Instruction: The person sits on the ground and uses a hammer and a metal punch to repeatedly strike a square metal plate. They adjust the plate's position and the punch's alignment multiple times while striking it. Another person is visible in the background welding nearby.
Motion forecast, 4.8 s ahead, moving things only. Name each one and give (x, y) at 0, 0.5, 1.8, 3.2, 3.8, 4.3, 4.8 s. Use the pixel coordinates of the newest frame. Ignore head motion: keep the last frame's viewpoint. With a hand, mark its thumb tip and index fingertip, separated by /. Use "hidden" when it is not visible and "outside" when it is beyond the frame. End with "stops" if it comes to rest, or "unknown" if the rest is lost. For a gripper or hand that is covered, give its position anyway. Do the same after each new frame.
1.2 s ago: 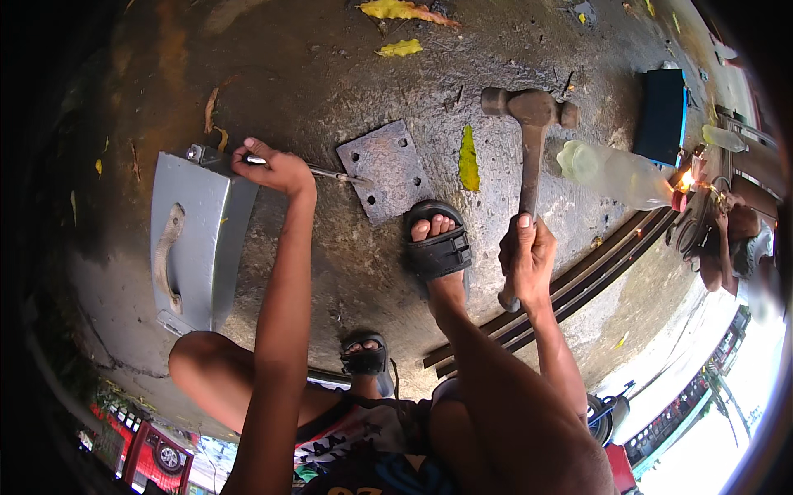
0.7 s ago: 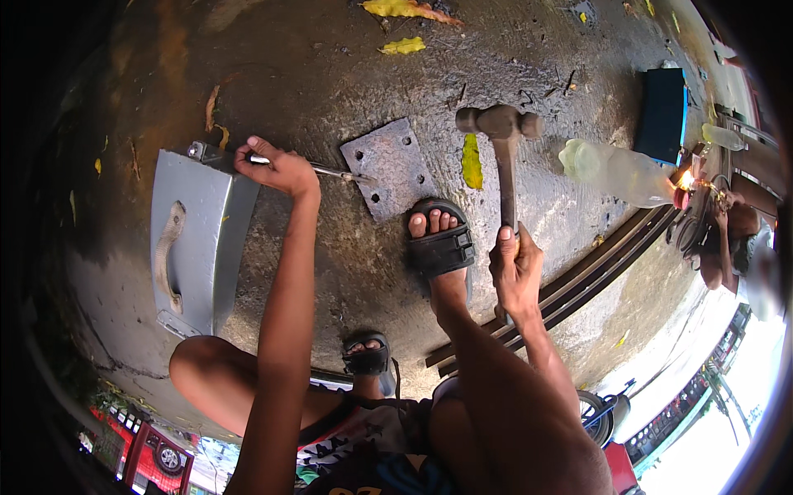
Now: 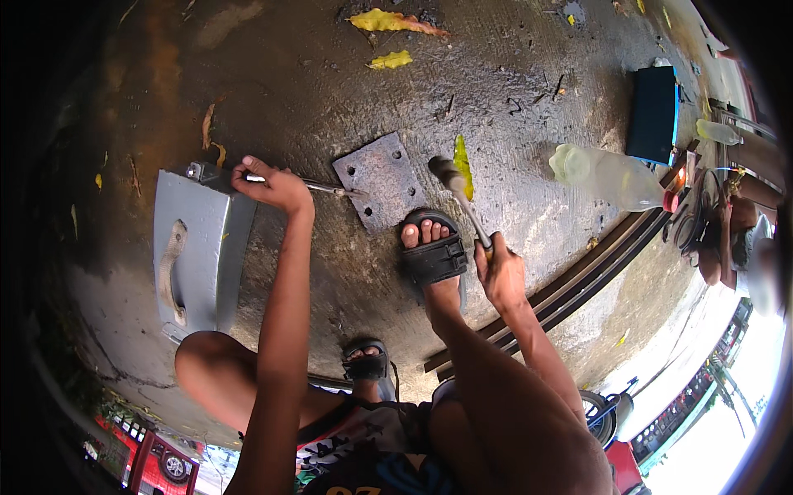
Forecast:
ball-peen hammer: (468, 212) (458, 214) (473, 203) (463, 182) (484, 184) (465, 192) (495, 171)
right hand: (478, 245)/(491, 248) (478, 246)/(490, 245) (468, 235)/(477, 248) (466, 195)/(466, 221) (483, 202)/(484, 226) (469, 216)/(481, 222) (483, 213)/(489, 230)

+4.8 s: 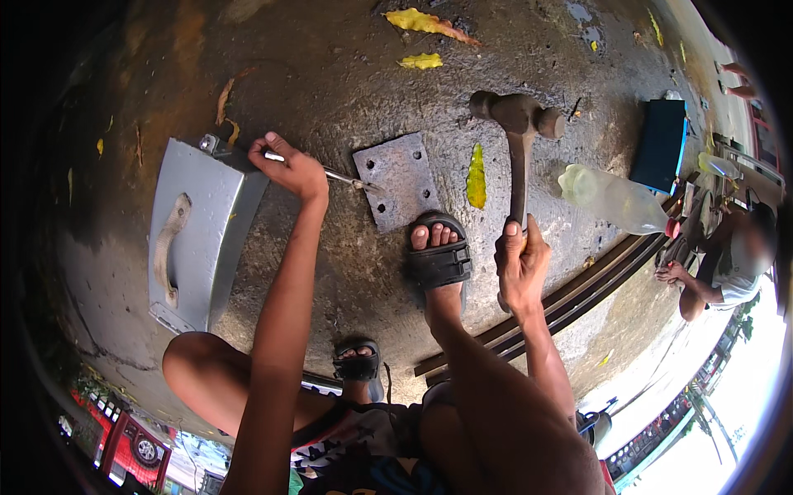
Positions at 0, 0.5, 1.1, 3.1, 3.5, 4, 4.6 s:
ball-peen hammer: (519, 183) (472, 191) (514, 190) (512, 241) (499, 237) (492, 235) (489, 238)
metal locking pliers: (318, 171) (325, 167) (326, 163) (414, 210) (398, 265) (392, 270) (388, 264)
square metal plate with four holes: (396, 182) (396, 182) (396, 182) (435, 156) (413, 187) (407, 190) (402, 191)
left hand: (268, 135)/(269, 141) (275, 128)/(279, 133) (277, 123)/(278, 128) (428, 297)/(379, 254) (408, 333)/(411, 315) (399, 331)/(405, 339) (390, 319)/(400, 322)
right hand: (504, 222)/(506, 240) (472, 230)/(483, 233) (501, 222)/(494, 235) (510, 261)/(505, 282) (499, 254)/(488, 271) (492, 255)/(492, 268) (484, 256)/(485, 271)

